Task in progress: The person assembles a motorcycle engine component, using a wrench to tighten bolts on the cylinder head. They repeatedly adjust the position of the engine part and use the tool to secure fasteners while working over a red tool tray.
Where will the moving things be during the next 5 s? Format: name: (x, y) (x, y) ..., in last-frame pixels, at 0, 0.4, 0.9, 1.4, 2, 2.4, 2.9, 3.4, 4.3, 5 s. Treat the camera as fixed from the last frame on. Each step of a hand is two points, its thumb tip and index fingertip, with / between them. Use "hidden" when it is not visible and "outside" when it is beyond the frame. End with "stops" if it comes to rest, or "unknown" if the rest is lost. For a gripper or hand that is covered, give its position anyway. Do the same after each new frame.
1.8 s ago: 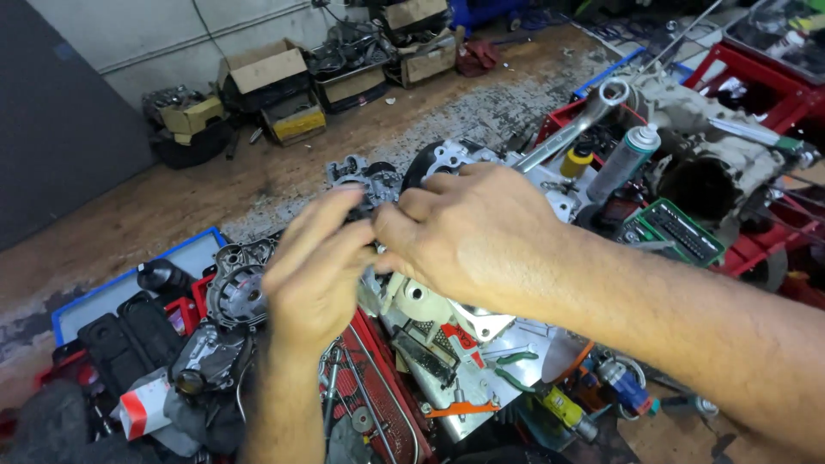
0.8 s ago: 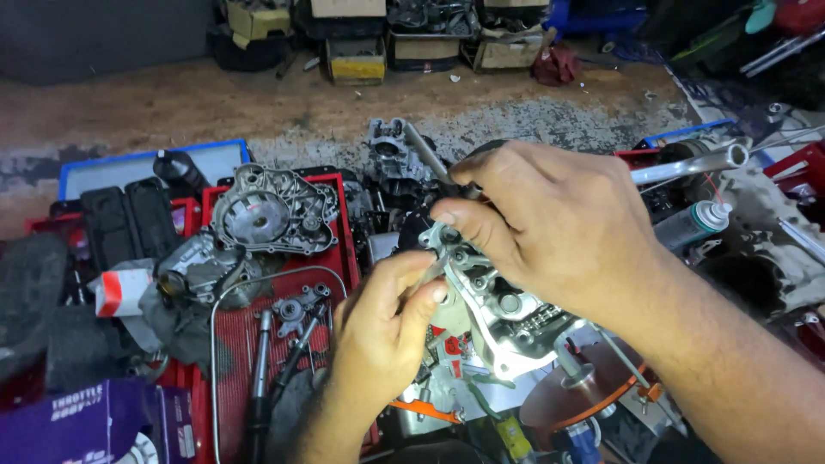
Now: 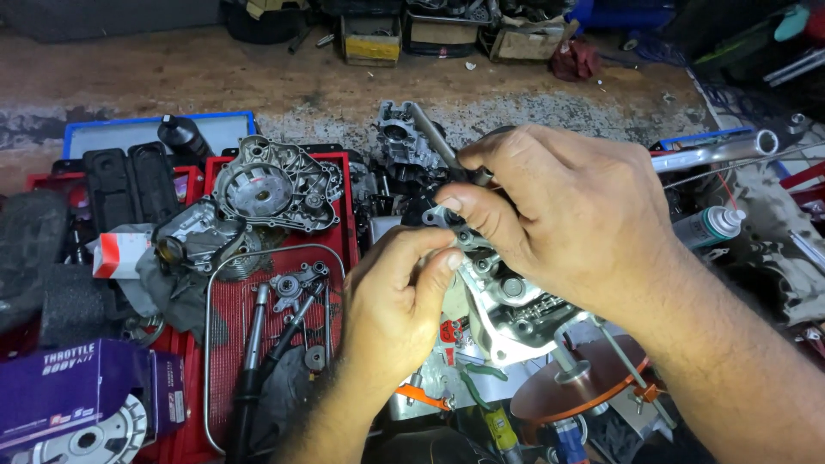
silver offset ring wrench: (683, 159) (683, 160) (695, 157) (707, 146) (700, 145) (695, 152) (692, 153) (712, 171) (797, 270) (542, 256)
metal rod-shaped valve adjusting tool: (433, 137) (433, 142) (437, 141) (446, 137) (441, 140) (438, 142) (435, 151) (418, 210) (455, 225) (456, 230)
thin feeler gauge blade: (456, 247) (458, 247) (463, 250) (449, 249) (460, 243) (458, 248) (463, 245) (426, 263) hidden hidden
left hand: (450, 254)/(449, 238) (454, 257)/(451, 238) (454, 260)/(455, 245) (455, 270)/(438, 237) (453, 256)/(448, 239) (449, 266)/(446, 249) (454, 265)/(452, 239) (381, 232)/(382, 188) (432, 247)/(452, 210) (472, 248)/(450, 224)
right hand: (447, 200)/(478, 163) (445, 199)/(479, 166) (447, 205)/(488, 173) (455, 203)/(502, 183) (454, 202)/(489, 178) (449, 202)/(503, 186) (455, 210)/(477, 172) (443, 242)/(491, 224) (514, 256)/(491, 223) (553, 285)/(615, 282)

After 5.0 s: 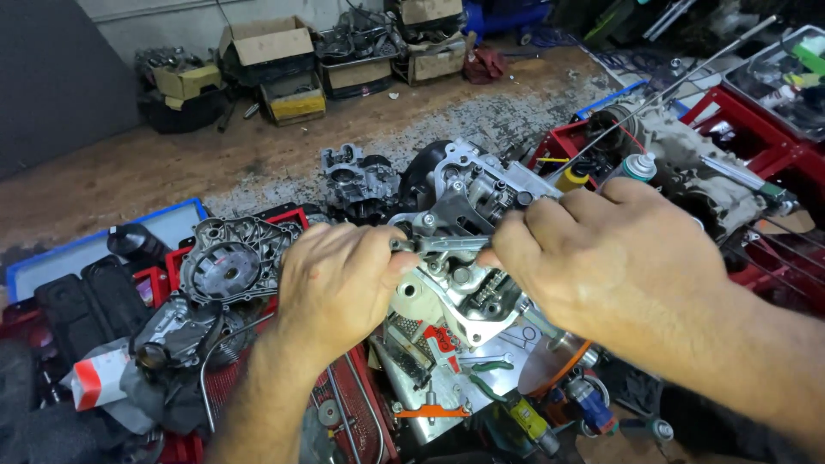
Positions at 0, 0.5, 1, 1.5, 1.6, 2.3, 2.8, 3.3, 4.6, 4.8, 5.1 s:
silver offset ring wrench: (474, 244) (458, 229) (463, 238) (457, 230) (455, 227) (457, 261) (444, 244) (443, 256) (561, 150) (568, 150) (571, 153)
metal rod-shaped valve adjusting tool: (401, 245) (399, 250) (398, 249) (402, 247) (401, 246) (399, 245) (399, 245) (400, 247) (352, 206) (353, 212) (353, 215)
left hand: (417, 256)/(395, 242) (411, 255)/(396, 248) (418, 260)/(399, 242) (406, 258)/(400, 242) (405, 257)/(399, 244) (406, 265)/(389, 269) (405, 260)/(387, 252) (401, 262)/(386, 272) (397, 273)/(392, 262) (407, 277)/(399, 257) (403, 284)/(396, 265)
right hand: (491, 264)/(535, 245) (465, 240)/(535, 215) (463, 250)/(540, 237) (463, 237)/(525, 213) (465, 247)/(516, 211) (459, 271)/(524, 280) (455, 248)/(526, 236) (442, 244)/(521, 226) (379, 198)/(391, 170) (373, 200)/(394, 173) (371, 198)/(393, 176)

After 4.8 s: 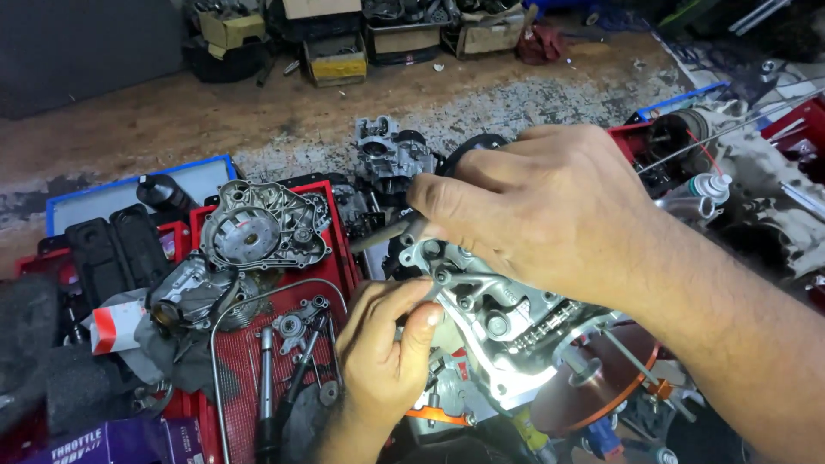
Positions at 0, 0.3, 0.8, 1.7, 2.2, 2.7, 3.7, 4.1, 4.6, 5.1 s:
thin feeler gauge blade: (433, 291) (434, 297) (430, 287) (430, 289) (433, 296) (435, 293) (443, 314) (449, 306) (456, 324) (452, 317)
left hand: (432, 311)/(426, 282) (426, 317)/(421, 292) (424, 306)/(419, 280) (425, 309)/(423, 283) (429, 314)/(422, 293) (430, 311)/(424, 294) (439, 332)/(431, 308) (447, 324)/(444, 303) (452, 340)/(447, 318) (449, 333)/(447, 313)

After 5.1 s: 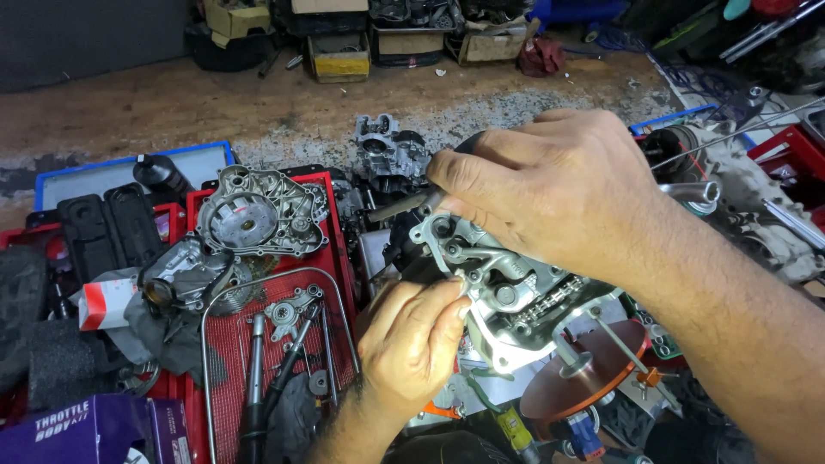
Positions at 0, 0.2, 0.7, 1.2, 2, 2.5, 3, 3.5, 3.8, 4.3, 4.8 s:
silver offset ring wrench: (677, 192) (678, 194) (683, 192) (684, 192) (681, 185) (685, 185) (751, 241) (789, 306) (763, 299) (772, 349) (517, 297)
metal rod-shaped valve adjusting tool: (398, 206) (400, 208) (399, 210) (402, 208) (401, 208) (402, 208) (422, 252) (455, 260) (471, 267) (469, 263) (471, 271)
thin feeler gauge blade: (465, 286) (469, 288) (470, 292) (446, 259) (449, 263) (451, 261) (432, 269) (432, 269) (432, 269) (432, 269) hidden
left hand: (461, 303)/(459, 285) (467, 297)/(464, 283) (467, 303)/(465, 288) (438, 273)/(434, 258) (443, 281)/(441, 264) (445, 275)/(442, 259) (414, 289)/(403, 275) (446, 269)/(457, 252) (460, 278)/(459, 270) (424, 258)/(481, 255) (467, 283)/(482, 272)
right hand: (429, 202)/(448, 170) (430, 201)/(447, 171) (428, 199)/(447, 171) (432, 201)/(449, 172) (425, 198)/(452, 171) (424, 200)/(453, 171) (451, 258)/(490, 240) (493, 282)/(477, 251) (514, 277)/(504, 264) (519, 312)/(490, 262) (564, 323)/(549, 301)

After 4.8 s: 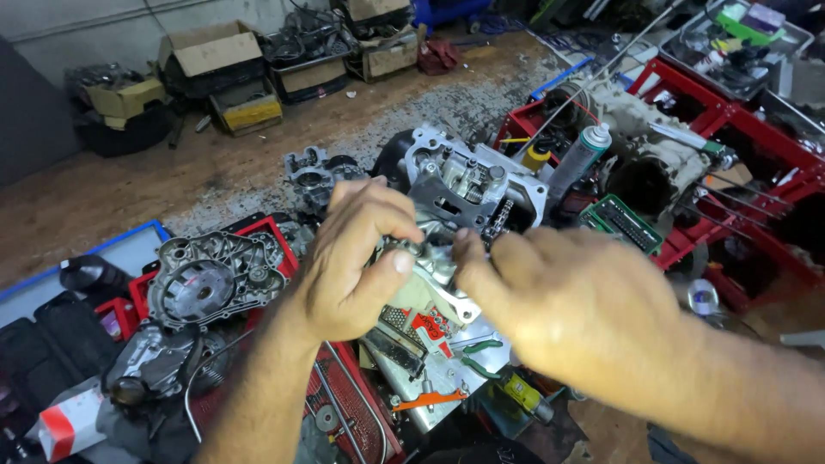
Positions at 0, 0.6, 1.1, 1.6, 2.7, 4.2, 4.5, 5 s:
silver offset ring wrench: (451, 255) (444, 234) (510, 268) (509, 260) (510, 259) (590, 156) (562, 104) (540, 107)
metal rod-shaped valve adjusting tool: (405, 245) (406, 247) (408, 245) (411, 244) (398, 255) hidden (335, 187) (354, 203)
thin feeler gauge blade: (368, 303) (368, 303) (368, 303) (368, 303) (368, 303) (368, 303) (368, 303) (398, 253)
left hand: (404, 256)/(415, 244) (405, 253)/(419, 247) (407, 252)/(418, 242) (406, 245)/(419, 239) (405, 262)/(418, 245) (368, 235)/(369, 230) (382, 279)/(355, 252) (394, 266)/(387, 247)
right hand: (496, 263)/(475, 248) (453, 207)/(502, 220) (461, 350)/(462, 227) (518, 273)/(479, 232) (514, 249)/(480, 232) (374, 259)/(420, 230) (382, 192)/(418, 182) (392, 201)/(400, 174)

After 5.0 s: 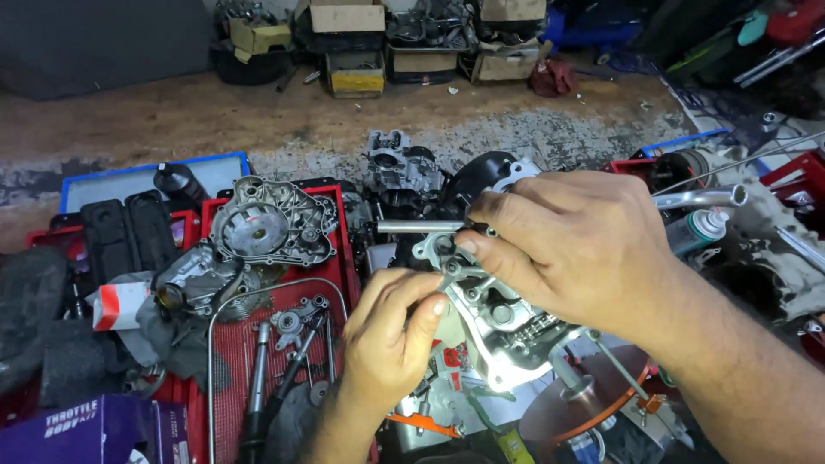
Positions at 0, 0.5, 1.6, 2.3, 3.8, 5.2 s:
silver offset ring wrench: (677, 200) (666, 204) (650, 205) (653, 205) (675, 211) (692, 218)
thin feeler gauge blade: (445, 284) (436, 307) (433, 312) hidden (440, 283) (474, 320)
left hand: (436, 301)/(436, 276) (432, 323)/(432, 300) (441, 324)/(443, 304) (411, 322)/(412, 299) (436, 298)/(438, 276) (460, 325)/(461, 301)

